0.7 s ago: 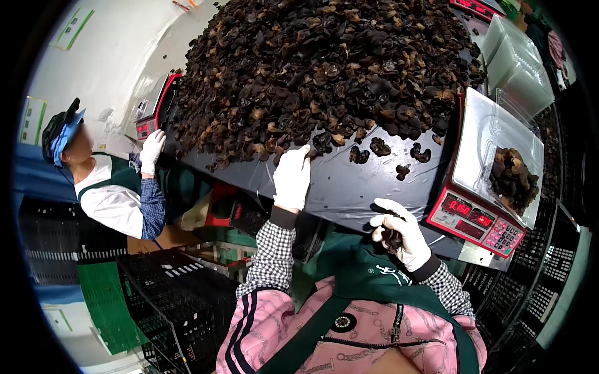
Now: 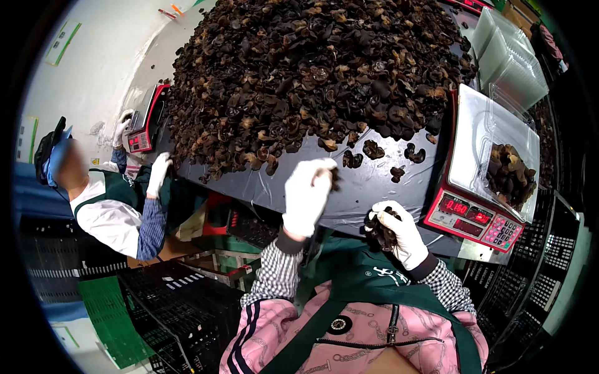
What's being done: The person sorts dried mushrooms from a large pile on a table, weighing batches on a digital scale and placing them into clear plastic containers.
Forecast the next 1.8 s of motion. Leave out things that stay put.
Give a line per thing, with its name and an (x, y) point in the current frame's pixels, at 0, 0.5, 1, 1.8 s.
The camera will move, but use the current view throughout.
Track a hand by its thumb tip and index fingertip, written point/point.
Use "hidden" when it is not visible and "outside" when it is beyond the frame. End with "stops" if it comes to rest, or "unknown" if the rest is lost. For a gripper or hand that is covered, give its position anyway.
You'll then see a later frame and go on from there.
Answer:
bunch of dark dried mushrooms: (382, 232) (383, 233) (391, 235) (419, 250)
left hand: (329, 175)/(333, 167) (355, 162)/(360, 150) (379, 151)/(389, 144) (407, 181)/(415, 165)
right hand: (380, 215)/(375, 208) (387, 224)/(384, 215) (394, 226)/(390, 220) (421, 242)/(417, 235)

